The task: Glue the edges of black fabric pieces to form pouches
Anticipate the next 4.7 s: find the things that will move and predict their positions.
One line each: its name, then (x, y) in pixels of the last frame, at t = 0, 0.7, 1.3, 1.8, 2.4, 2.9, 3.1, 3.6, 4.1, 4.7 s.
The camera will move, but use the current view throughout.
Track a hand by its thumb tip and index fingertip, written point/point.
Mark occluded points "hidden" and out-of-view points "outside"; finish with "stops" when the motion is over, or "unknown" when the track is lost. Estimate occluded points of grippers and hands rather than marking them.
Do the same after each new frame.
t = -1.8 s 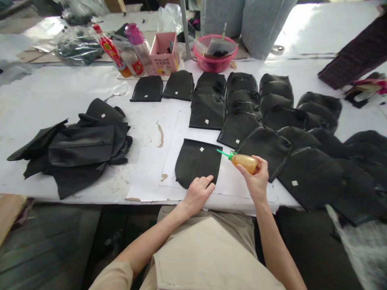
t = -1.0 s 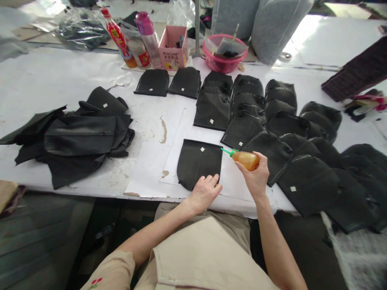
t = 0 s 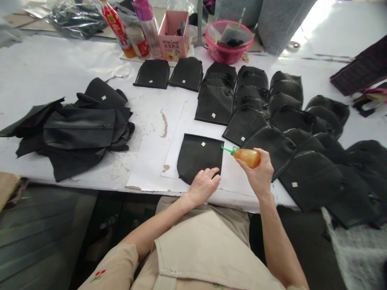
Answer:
amber glue bottle with green nozzle: (247, 157) (247, 163) (248, 176) (248, 186) (248, 193) (246, 194) (246, 197) (243, 202) (252, 201) (256, 202)
left hand: (217, 181)/(217, 180) (216, 182)/(217, 180) (216, 182)/(217, 181) (214, 181)/(215, 181) (213, 181)/(214, 180) (211, 181)/(213, 179) (211, 182)/(212, 177) (209, 185)/(213, 177) (205, 185)/(213, 177) (214, 178)/(217, 173)
right hand: (238, 158)/(253, 150) (238, 164)/(254, 155) (238, 177)/(255, 167) (239, 187)/(254, 176) (238, 196)/(254, 184) (238, 197)/(253, 185) (238, 199)/(253, 188) (235, 204)/(250, 192) (255, 200)/(248, 193) (249, 201)/(262, 194)

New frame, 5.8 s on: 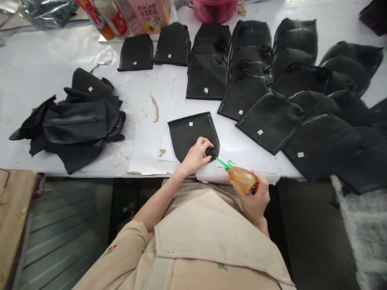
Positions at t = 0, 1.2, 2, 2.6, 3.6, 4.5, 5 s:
amber glue bottle with green nozzle: (242, 179) (241, 180) (239, 179) (235, 181) (225, 180) (231, 178) (262, 176)
left hand: (208, 157)/(213, 150) (208, 156)/(211, 149) (202, 155)/(205, 150) (196, 163)/(197, 155) (201, 155)/(201, 149) (193, 156)/(199, 150) (209, 154)/(204, 146)
right hand: (232, 182)/(252, 172) (230, 183)/(251, 172) (229, 181)/(248, 170) (224, 185)/(243, 172) (216, 186)/(232, 171) (226, 180)/(233, 170) (257, 177)/(267, 169)

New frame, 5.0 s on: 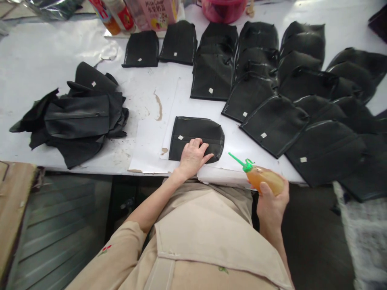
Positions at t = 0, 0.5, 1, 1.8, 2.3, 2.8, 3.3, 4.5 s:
amber glue bottle with green nozzle: (265, 180) (250, 181) (244, 182) (234, 182) (225, 179) (216, 176) (205, 172) (290, 157)
left hand: (211, 154)/(207, 147) (214, 154)/(208, 147) (213, 153)/(208, 147) (213, 153)/(208, 145) (210, 148)/(207, 145) (175, 146)/(175, 142) (175, 148)/(175, 142) (181, 141)/(177, 145)
right hand: (260, 180)/(270, 173) (239, 183)/(259, 174) (232, 185)/(254, 177) (224, 185)/(243, 174) (216, 184)/(233, 171) (208, 181)/(223, 167) (197, 178)/(209, 163) (315, 157)/(286, 145)

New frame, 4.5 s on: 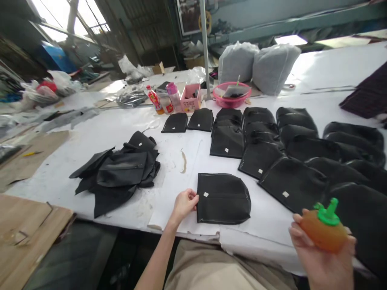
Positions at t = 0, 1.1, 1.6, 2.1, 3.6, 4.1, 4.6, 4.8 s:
amber glue bottle with green nozzle: (323, 230) (309, 230) hidden hidden (291, 221) (291, 220) (282, 219) (280, 217)
black fabric pouch piece: (223, 198) (187, 106) (199, 120) (200, 125) stops
black fabric pouch piece: (123, 169) (123, 169) (123, 169) (123, 169) (119, 166) (204, 199) (209, 199) (210, 200)
left hand: (201, 196)/(197, 199) (185, 109)/(183, 109) (191, 123)/(192, 126) (195, 131)/(195, 132) (131, 166)/(132, 165) (178, 177)/(183, 177) (217, 227)/(216, 217) (211, 212)/(209, 214)
right hand: (352, 234)/(314, 213) (326, 229)/(299, 216) unknown

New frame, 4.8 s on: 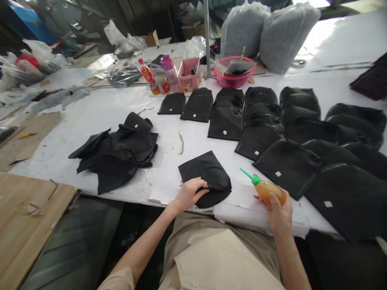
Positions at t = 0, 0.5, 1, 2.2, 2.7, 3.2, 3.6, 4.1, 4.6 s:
amber glue bottle with green nozzle: (270, 192) (269, 192) (272, 192) (276, 193) (260, 174) (254, 167) (252, 167) (252, 169) (255, 175)
black fabric pouch piece: (206, 177) (198, 168) (196, 169) (212, 182) stops
left hand: (206, 188)/(205, 189) (172, 139)/(170, 138) (199, 164)/(197, 158) (218, 159)/(216, 159) (229, 183)/(224, 164) stops
right hand: (269, 191)/(273, 188) (270, 192)/(274, 188) (272, 192)/(273, 187) (279, 193)/(278, 190) (252, 175)/(267, 169) (245, 168)/(260, 159) (244, 170)/(254, 157) (244, 171)/(255, 159) (246, 178)/(258, 165)

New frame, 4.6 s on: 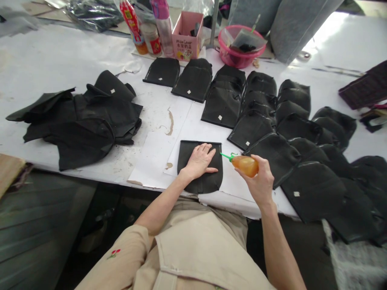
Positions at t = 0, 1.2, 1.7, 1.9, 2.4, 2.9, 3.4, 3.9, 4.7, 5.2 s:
amber glue bottle with green nozzle: (245, 165) (250, 189) (250, 198) (250, 199) (249, 205) (248, 208) (249, 204) (276, 211) (252, 203) (253, 205)
left hand: (216, 169)/(215, 151) (215, 169)/(214, 150) (215, 169)/(215, 151) (214, 178)/(217, 166) (212, 184)/(214, 178) (212, 182)/(214, 176) (213, 182)/(214, 176) (221, 175)/(218, 168) stops
right hand: (237, 167)/(250, 156) (240, 191)/(256, 179) (240, 200)/(257, 189) (241, 201)/(257, 190) (239, 207)/(257, 195) (239, 210)/(255, 199) (242, 208)/(255, 196) (277, 212)/(272, 199) (241, 203)/(261, 198) (241, 204)/(261, 199)

